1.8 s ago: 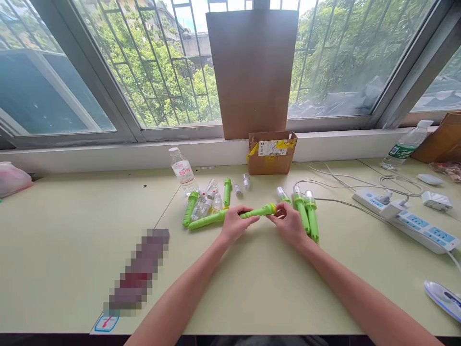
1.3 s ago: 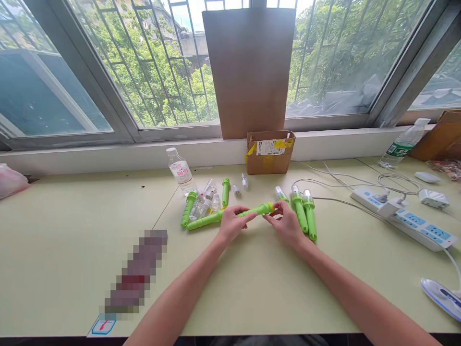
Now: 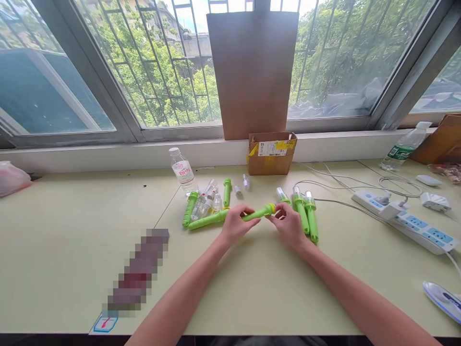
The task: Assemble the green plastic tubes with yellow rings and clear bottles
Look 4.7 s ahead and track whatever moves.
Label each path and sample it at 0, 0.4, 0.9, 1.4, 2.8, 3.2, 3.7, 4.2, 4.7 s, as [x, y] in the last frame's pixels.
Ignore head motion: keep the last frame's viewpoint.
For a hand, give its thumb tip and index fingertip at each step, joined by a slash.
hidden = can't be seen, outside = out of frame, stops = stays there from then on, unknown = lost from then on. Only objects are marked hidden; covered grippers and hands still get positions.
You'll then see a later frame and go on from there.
left hand: [261, 219]/[255, 215] [260, 214]/[254, 216] [259, 214]/[253, 217] [260, 218]/[253, 219] [262, 220]/[253, 223] [260, 215]/[249, 227] [262, 223]/[251, 221] [261, 218]/[251, 225] [259, 215]/[250, 227]

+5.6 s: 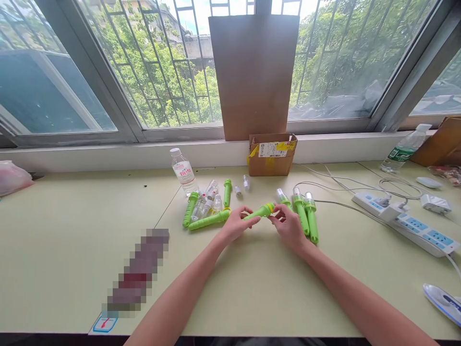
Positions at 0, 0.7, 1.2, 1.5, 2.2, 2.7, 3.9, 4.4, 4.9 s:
left hand: [261, 217]/[254, 218] [259, 215]/[256, 224] [263, 220]/[255, 220] [262, 218]/[255, 223] [262, 219]/[255, 224] [263, 219]/[255, 223] [264, 222]/[254, 221] [262, 218]/[257, 226] [266, 226]/[254, 223]

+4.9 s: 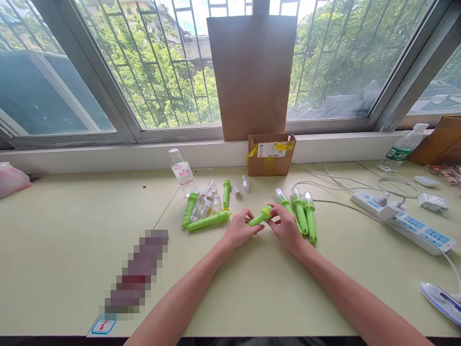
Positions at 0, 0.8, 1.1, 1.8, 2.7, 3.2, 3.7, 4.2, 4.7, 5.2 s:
green plastic tube with yellow ring: [259, 218] [257, 217] [257, 217] [258, 218] [256, 217] [255, 219] [254, 222] [252, 222] stops
left hand: [266, 227]/[254, 224] [264, 225]/[252, 224] [261, 218]/[253, 229] [264, 224]/[252, 225] [262, 220]/[254, 225] [261, 217]/[256, 225] [259, 215]/[258, 227] [260, 219]/[254, 225] [256, 213]/[256, 228] [254, 212]/[256, 227]

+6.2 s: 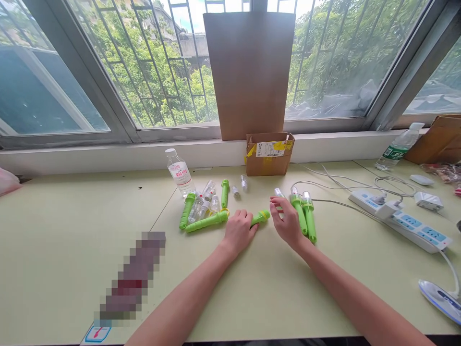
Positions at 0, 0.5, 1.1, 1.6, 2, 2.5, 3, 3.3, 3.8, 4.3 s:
green plastic tube with yellow ring: [254, 220] [255, 222] [256, 223] [256, 222] [256, 216] [249, 208] [244, 210] [240, 212] [241, 211] [246, 213]
small clear bottle: [235, 192] [235, 192] [235, 192] [237, 195] [258, 182] [259, 182] [250, 187] [240, 186] [239, 194] [246, 197]
left hand: [256, 224]/[251, 224] [259, 224]/[253, 219] [258, 225]/[255, 217] [257, 225]/[255, 219] [255, 221]/[253, 219] [252, 213]/[251, 214] [253, 216]/[247, 225] [250, 218]/[247, 223] [252, 210]/[251, 220] [256, 213]/[252, 223]
right hand: [273, 206]/[270, 203] [252, 201]/[249, 195] [233, 196]/[231, 191] [243, 199]/[237, 193] [253, 182]/[256, 188] [254, 178]/[252, 190] [240, 188]/[241, 198] [233, 189]/[233, 199] [249, 185]/[243, 187] [241, 195]/[240, 187]

